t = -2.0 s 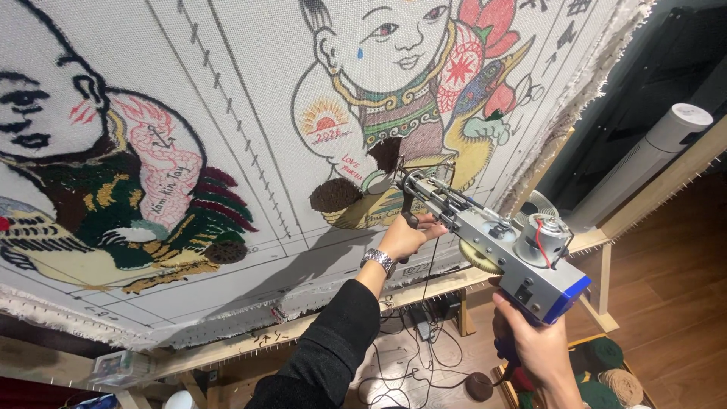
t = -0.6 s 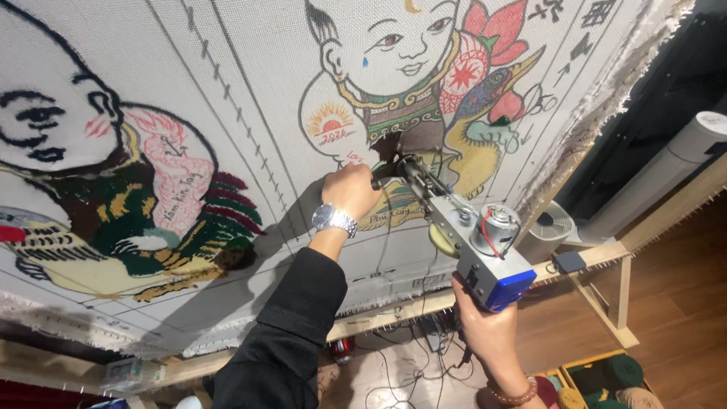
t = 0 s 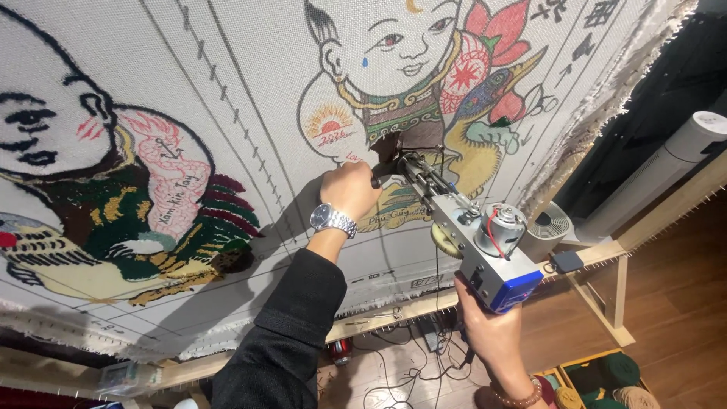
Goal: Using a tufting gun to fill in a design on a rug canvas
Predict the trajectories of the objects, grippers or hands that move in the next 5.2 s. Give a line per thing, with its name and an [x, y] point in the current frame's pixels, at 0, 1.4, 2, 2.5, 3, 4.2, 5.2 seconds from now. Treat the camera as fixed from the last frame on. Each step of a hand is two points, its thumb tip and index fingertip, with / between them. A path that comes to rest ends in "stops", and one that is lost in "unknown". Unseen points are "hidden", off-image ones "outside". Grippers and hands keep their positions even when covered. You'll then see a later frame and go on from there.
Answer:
silver and blue tufting gun: [471, 233] [479, 222] [538, 253] [564, 274] [537, 275] [489, 246] [475, 236]
left hand: [379, 186]/[360, 185] [375, 166]/[360, 178] [471, 222]/[451, 224] [487, 242]/[478, 237] [471, 258]/[468, 258] [422, 214]/[399, 233] [381, 194]/[369, 202]
right hand: [457, 289]/[463, 273] [464, 278]/[470, 265] [532, 309]/[542, 319] [559, 333]/[572, 343] [537, 333]/[551, 347] [480, 298]/[486, 291] [461, 286]/[473, 268]

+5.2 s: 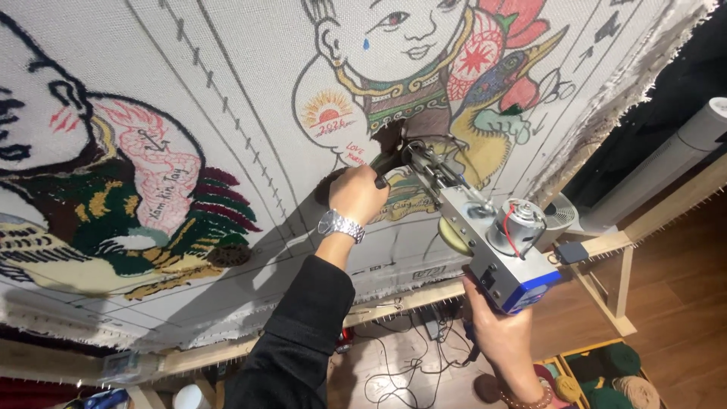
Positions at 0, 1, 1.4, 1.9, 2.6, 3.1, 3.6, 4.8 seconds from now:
silver and blue tufting gun: [482, 231] [493, 218] [497, 215] [507, 225] [594, 275] [568, 280] [414, 264] [351, 288]
left hand: [382, 184]/[369, 193] [385, 175]/[368, 181] [383, 167]/[369, 176] [407, 174]/[384, 195] [507, 232]/[494, 237] [478, 239]/[482, 244] [358, 282]/[363, 284] [307, 298]/[310, 310]
right hand: [466, 284]/[478, 265] [472, 273]/[482, 260] [474, 269]/[485, 260] [487, 283]/[492, 289] [585, 337]/[603, 355] [573, 343]/[575, 346] [512, 228]/[484, 226] [391, 177]/[392, 138]

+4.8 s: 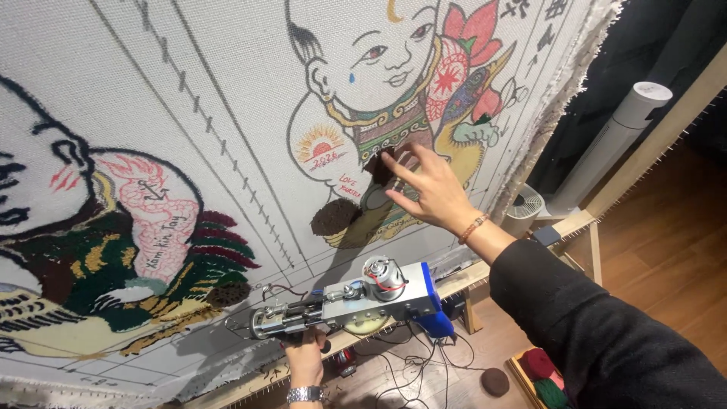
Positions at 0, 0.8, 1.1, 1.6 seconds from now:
silver and blue tufting gun: [356, 304] [366, 318] stops
left hand: [314, 323]/[319, 334] [321, 337]/[321, 342] stops
right hand: [386, 191]/[382, 156] [399, 163]/[400, 169] [405, 174]/[407, 176] [395, 175]/[397, 169]

